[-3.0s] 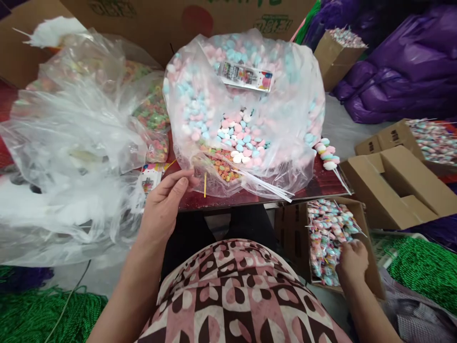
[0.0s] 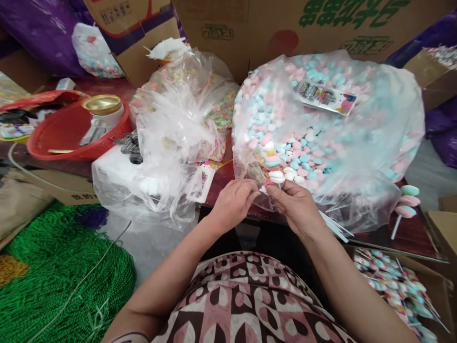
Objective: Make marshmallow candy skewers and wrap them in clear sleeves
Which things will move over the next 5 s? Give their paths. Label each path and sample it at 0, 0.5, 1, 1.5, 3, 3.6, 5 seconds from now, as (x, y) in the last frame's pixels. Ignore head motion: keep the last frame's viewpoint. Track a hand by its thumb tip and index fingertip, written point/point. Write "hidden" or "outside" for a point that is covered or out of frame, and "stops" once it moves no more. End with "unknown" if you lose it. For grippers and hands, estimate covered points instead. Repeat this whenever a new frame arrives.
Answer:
pink, yellow, blue and white marshmallow skewer: (273, 163) (291, 163) (291, 168) (291, 169) (321, 165) (274, 188) (293, 191)
clear printed candy sleeve: (261, 190) (264, 189) (262, 194) (262, 195) (264, 187) (257, 192) (251, 182)
left hand: (258, 192)/(257, 190) (255, 189)/(247, 197) (252, 184)/(247, 195) (256, 184)/(250, 196) (246, 179)/(243, 193) (247, 182)/(245, 196) (234, 173)/(235, 190)
right hand: (266, 184)/(267, 187) (275, 186)/(278, 185) (275, 186)/(277, 192) (273, 185)/(274, 190) (289, 183)/(284, 183) (261, 200)/(262, 193) (316, 207)/(310, 186)

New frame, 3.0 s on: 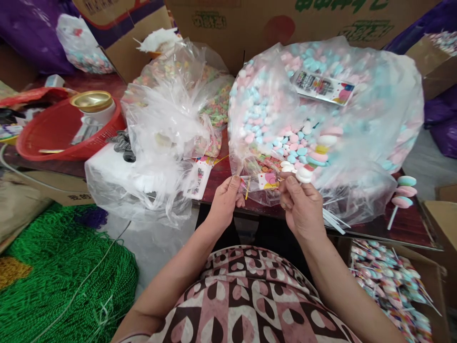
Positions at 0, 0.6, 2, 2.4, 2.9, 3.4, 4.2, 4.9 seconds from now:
pink, yellow, blue and white marshmallow skewer: (317, 158) (270, 182) (289, 185) (291, 188) (285, 193) (278, 198) (272, 189) (257, 187)
clear printed candy sleeve: (260, 182) (253, 187) (246, 178) (247, 179) (250, 185) (251, 188) (246, 175) (238, 173)
left hand: (241, 174)/(239, 189) (243, 178)/(241, 192) (229, 169)/(231, 186) (231, 169)/(232, 186) (238, 172)/(232, 186) (240, 172)/(232, 185) (230, 169)/(238, 157) (249, 170)/(246, 170)
right hand: (285, 177)/(280, 177) (257, 195)/(259, 188) (312, 201)/(307, 180) (316, 204)/(311, 181) (317, 206)/(306, 188) (306, 210)/(297, 197) (290, 206)/(288, 203) (277, 203)/(274, 202)

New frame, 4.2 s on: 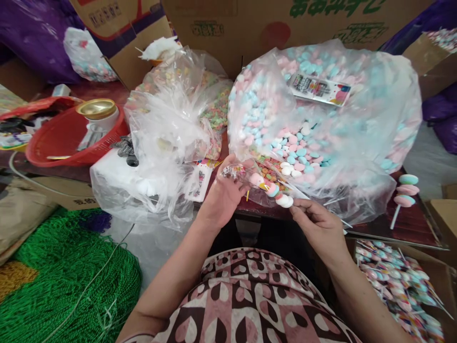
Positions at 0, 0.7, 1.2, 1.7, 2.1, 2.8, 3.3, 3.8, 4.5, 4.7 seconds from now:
pink, yellow, blue and white marshmallow skewer: (272, 190) (257, 188) (260, 182) (257, 183) (255, 186) (252, 190) (247, 191) (250, 190) (252, 191) (254, 191)
clear printed candy sleeve: (245, 176) (238, 175) (245, 167) (241, 169) (237, 171) (233, 172) (228, 170) (225, 171) (230, 175) (231, 174)
left hand: (229, 171)/(237, 160) (248, 171)/(246, 171) (260, 176)/(262, 172) (256, 171)/(258, 174) (234, 160)/(244, 159) (241, 167)/(247, 172) (235, 169)/(242, 164) (253, 180)/(254, 182) (232, 167)/(241, 172) (235, 168)/(244, 174)
right hand: (291, 207)/(288, 203) (277, 203)/(274, 202) (278, 199)/(269, 202) (272, 201)/(267, 202) (274, 204)/(269, 203) (267, 205)/(262, 206) (263, 207)/(258, 210) (264, 205)/(259, 213) (273, 206)/(268, 212) (273, 203)/(266, 214)

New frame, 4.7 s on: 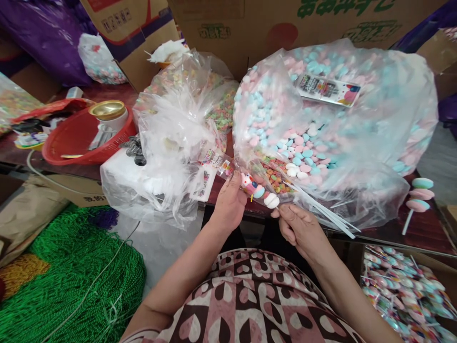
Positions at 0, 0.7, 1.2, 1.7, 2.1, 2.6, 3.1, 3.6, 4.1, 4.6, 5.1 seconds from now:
pink, yellow, blue and white marshmallow skewer: (258, 191) (248, 188) (248, 189) (247, 185) (247, 189) (249, 187) (245, 188) (274, 170) (281, 162) stops
clear printed candy sleeve: (236, 174) (229, 169) (228, 173) (227, 170) (223, 172) (225, 174) (225, 174) (217, 170) (237, 178) (257, 188) (260, 192)
left hand: (240, 169)/(249, 174) (249, 175)/(252, 181) (239, 170)/(244, 166) (240, 172)/(246, 170) (220, 161)/(223, 165) (223, 164)/(222, 166) (226, 164)/(225, 171) (213, 164)/(210, 165) (239, 175)/(234, 176) (249, 182)/(247, 179) (246, 181)/(241, 188)
right hand: (278, 204)/(271, 215) (270, 210)/(265, 209) (272, 209)/(272, 210) (271, 205)/(268, 210) (273, 206)/(273, 207) (279, 203)/(273, 211) (268, 205)/(269, 208) (294, 190)/(293, 193) (266, 193)/(262, 190) (263, 199)/(259, 192) (267, 197)/(265, 206)

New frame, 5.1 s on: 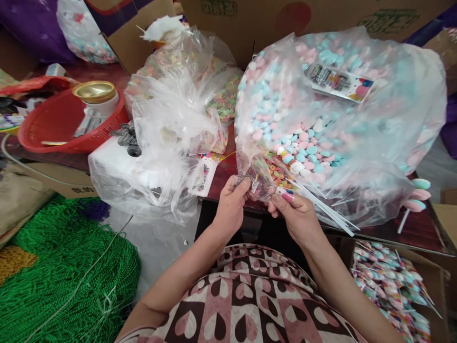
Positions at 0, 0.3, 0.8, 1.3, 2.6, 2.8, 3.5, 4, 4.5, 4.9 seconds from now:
pink, yellow, blue and white marshmallow skewer: (288, 158) (288, 158) (288, 158) (288, 158) (290, 160) (290, 161) (306, 178) (298, 187) (297, 191) (294, 193)
clear printed candy sleeve: (264, 189) (264, 187) (264, 189) (265, 191) (248, 173) (241, 168) (242, 168) (248, 171) (249, 174) (245, 171)
left hand: (251, 177)/(245, 183) (247, 177)/(244, 185) (252, 179)/(249, 187) (254, 180)/(250, 186) (228, 163)/(229, 172) (223, 162)/(224, 170) (225, 164)/(229, 169) (229, 161)/(231, 171) stops
right hand: (272, 194)/(268, 203) (270, 197)/(264, 201) (270, 193)/(266, 193) (273, 194)/(266, 194) (303, 176)/(296, 173) (305, 173)/(305, 171) (336, 200)/(334, 196) (335, 210)/(329, 205) (335, 215)/(328, 210) (334, 216)/(324, 217)

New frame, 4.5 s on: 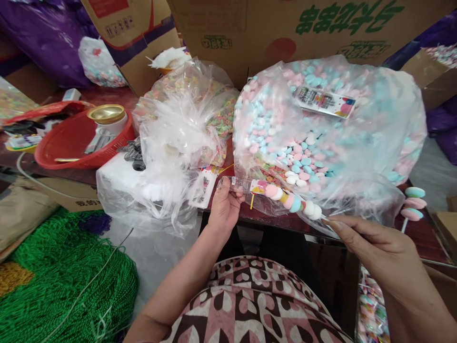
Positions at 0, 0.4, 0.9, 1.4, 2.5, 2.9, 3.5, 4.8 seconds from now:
pink, yellow, blue and white marshmallow skewer: (293, 202) (290, 204) (285, 203) (282, 203) (285, 205) (296, 192) (315, 188) (288, 185)
clear printed candy sleeve: (247, 186) (243, 184) (246, 186) (246, 187) (257, 192) (288, 173) (297, 159) (272, 150)
left hand: (229, 175)/(230, 183) (229, 173)/(228, 183) (230, 174)/(228, 183) (231, 174)/(228, 182) (247, 176)/(244, 178) (312, 181)/(306, 158) (349, 191)/(336, 178) (322, 177)/(306, 176)
right hand: (331, 225)/(324, 220) (329, 226)/(321, 227) (316, 224)/(312, 223) (313, 226)/(307, 223) (306, 227)/(303, 229) (314, 216)/(300, 213) (320, 215)/(305, 212) (298, 216)/(291, 206)

